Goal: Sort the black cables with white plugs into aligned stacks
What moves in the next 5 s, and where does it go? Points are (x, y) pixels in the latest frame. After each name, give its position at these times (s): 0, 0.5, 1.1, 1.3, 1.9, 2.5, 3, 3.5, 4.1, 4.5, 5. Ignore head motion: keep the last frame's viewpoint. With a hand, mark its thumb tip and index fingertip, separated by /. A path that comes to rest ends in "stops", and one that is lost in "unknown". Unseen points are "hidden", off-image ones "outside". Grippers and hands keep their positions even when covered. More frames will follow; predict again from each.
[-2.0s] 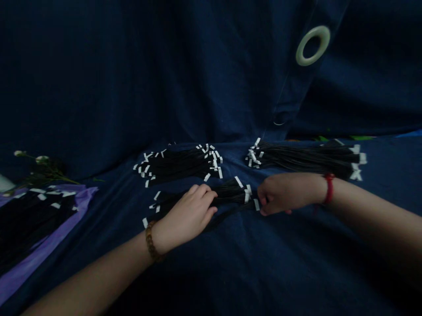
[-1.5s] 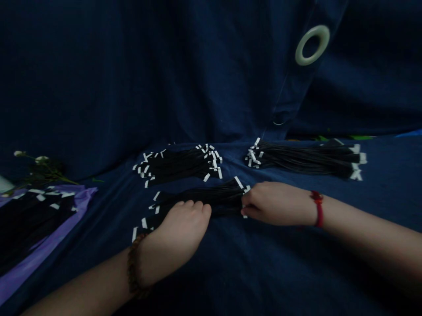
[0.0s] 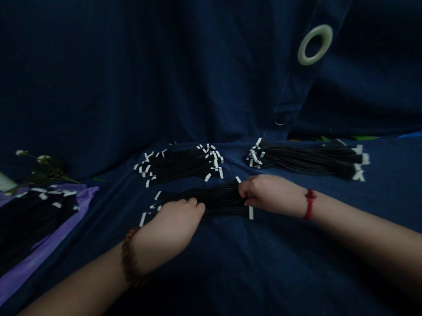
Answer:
bundle of black cables with white plugs: (203, 203) (203, 202) (204, 204) (205, 202) (204, 203) (204, 207) (204, 222) (202, 223) (204, 220) stops
left hand: (192, 216)/(199, 218) (203, 213)/(205, 213) (219, 215)/(219, 211) (220, 214)/(221, 210) (221, 214)/(228, 196) (223, 221)/(219, 214) (183, 247)/(187, 230) (189, 198)/(189, 197) (196, 212)/(204, 210) (184, 216)/(187, 208) (190, 196)/(193, 192)
right hand: (249, 200)/(245, 200) (251, 207)/(251, 201) (254, 182)/(257, 187) (249, 190)/(255, 196) (249, 197)/(246, 198) (248, 212)/(245, 207) (247, 210)/(243, 207) (251, 213)/(242, 204) (257, 212)/(248, 201) (257, 212)/(248, 204) (254, 212)/(239, 201)

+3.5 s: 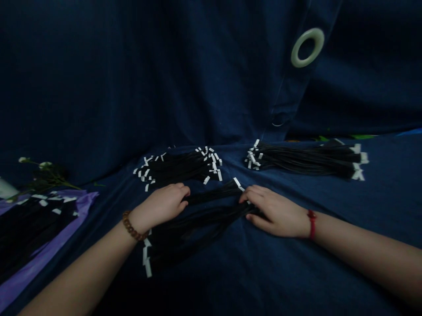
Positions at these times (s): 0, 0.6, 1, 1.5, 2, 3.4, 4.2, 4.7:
bundle of black cables with white plugs: (201, 226) (203, 223) (203, 222) (202, 222) (204, 221) (245, 216) (303, 154) hidden
left hand: (188, 202)/(188, 200) (195, 216)/(204, 214) (183, 220)/(186, 212) (190, 199)/(192, 195) (200, 207)/(203, 208) (233, 242)/(241, 218) (268, 299)/(276, 280) (195, 183)/(195, 167)
right hand: (250, 215)/(241, 206) (257, 215)/(247, 203) (257, 215)/(247, 206) (254, 215)/(238, 203) (252, 213)/(241, 182) (253, 208)/(232, 187) (290, 154)/(290, 148) (287, 158)/(287, 143)

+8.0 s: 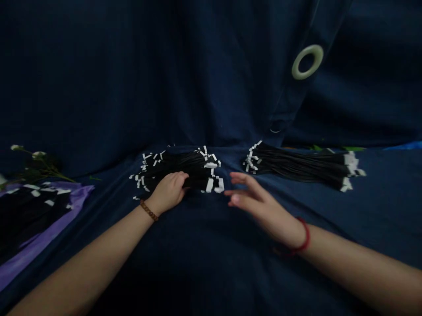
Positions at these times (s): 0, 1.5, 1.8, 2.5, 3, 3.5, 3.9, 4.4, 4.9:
bundle of black cables with white plugs: (183, 183) (200, 195) (200, 195) (229, 239) (225, 242) (224, 238) (225, 236) stops
left hand: (186, 185)/(190, 179) (235, 304)/(224, 259) (197, 236)/(207, 237) (197, 227)/(205, 228) (202, 202)/(206, 194) (216, 213)/(218, 216) (214, 224)/(217, 214) (204, 201)/(210, 190) (204, 196)/(207, 195)
right hand: (230, 194)/(231, 175) (261, 264)/(252, 257) (267, 213)/(259, 207) (277, 224)/(268, 223) (282, 215)/(284, 230) (273, 218)/(263, 206) (279, 219)/(274, 221) (276, 222)/(272, 230) (272, 212)/(264, 210)

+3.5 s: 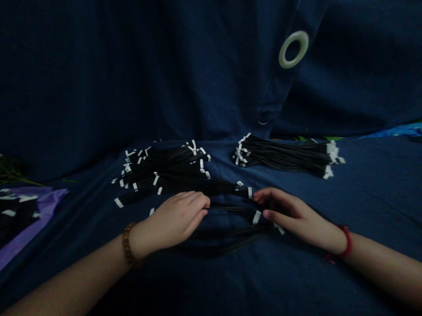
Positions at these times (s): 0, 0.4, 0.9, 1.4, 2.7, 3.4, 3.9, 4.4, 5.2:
bundle of black cables with white plugs: (214, 235) (215, 233) (215, 233) (214, 230) (220, 229) (228, 247) (236, 230) (269, 211) (287, 152)
left hand: (205, 210)/(207, 212) (203, 221)/(207, 210) (193, 198)/(199, 186) (193, 193)/(196, 191) (222, 255)/(221, 215) (216, 248)/(223, 240) (204, 228)/(212, 230) (225, 246)/(235, 234) (176, 184)/(187, 173)
right hand: (262, 210)/(252, 199) (268, 210)/(263, 213) (265, 214)/(261, 222) (261, 205)/(253, 203) (267, 202)/(263, 206) (233, 270)/(225, 232) (270, 227)/(265, 232) (245, 209)/(242, 210) (260, 158)/(270, 140)

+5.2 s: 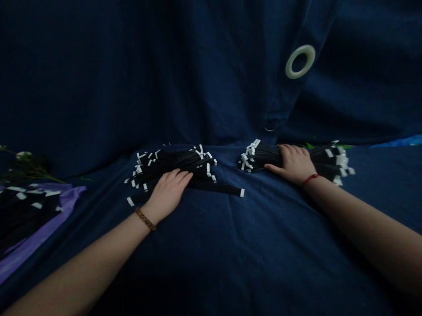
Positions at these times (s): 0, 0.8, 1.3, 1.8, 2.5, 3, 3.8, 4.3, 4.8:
bundle of black cables with white plugs: hidden hidden hidden hidden (197, 250) (200, 250) (205, 238) stops
black flat cable with white plugs: (196, 183) (201, 237) (199, 258) (208, 254) (198, 261) (198, 260) (202, 257) (200, 253) (200, 251)
black flat cable with white plugs: hidden hidden (167, 183) (194, 235) (199, 241) (201, 241) (203, 242) (203, 238) (202, 237)
black flat cable with white plugs: hidden hidden hidden hidden hidden hidden hidden (168, 178) (178, 187)
left hand: (183, 185)/(194, 175) (177, 189)/(176, 195) (170, 183)/(167, 185) (190, 241)/(200, 242) (178, 185)/(180, 181) (211, 217)/(213, 209) (188, 194)/(180, 192) (158, 184)/(159, 183) (159, 195)/(154, 189)
right hand: (266, 163)/(277, 146) (255, 217)/(247, 225) (247, 247)/(235, 233) (252, 236)/(243, 212) (243, 238)/(237, 230) (248, 231)/(237, 217) (266, 208)/(259, 214) (256, 208)/(248, 215) (254, 210)/(242, 205)

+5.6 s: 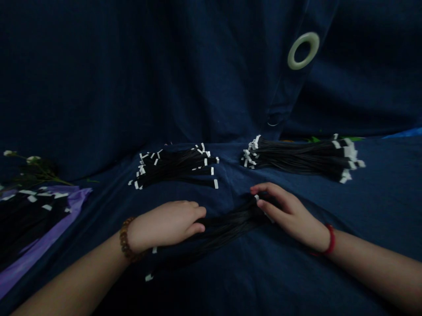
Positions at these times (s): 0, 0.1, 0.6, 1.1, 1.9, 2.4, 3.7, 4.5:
bundle of black cables with white plugs: (210, 235) (209, 234) (204, 235) (204, 235) (203, 235) (210, 229) (271, 212) (279, 223)
black flat cable with white plugs: (179, 181) (179, 181) (179, 181) (186, 182) (199, 225) hidden hidden hidden
left hand: (205, 228)/(200, 227) (208, 229)/(202, 228) (177, 182)/(179, 176) (182, 183)/(177, 183) (171, 184)/(171, 188) (208, 251)/(208, 226) (253, 292)/(272, 266) (218, 205)/(228, 201)
right hand: (257, 200)/(250, 192) (253, 217)/(242, 206) (251, 218)/(239, 215) (252, 219)/(240, 216) (253, 218)/(241, 199) (252, 224)/(242, 196) (268, 208)/(267, 211) (265, 222)/(256, 218)

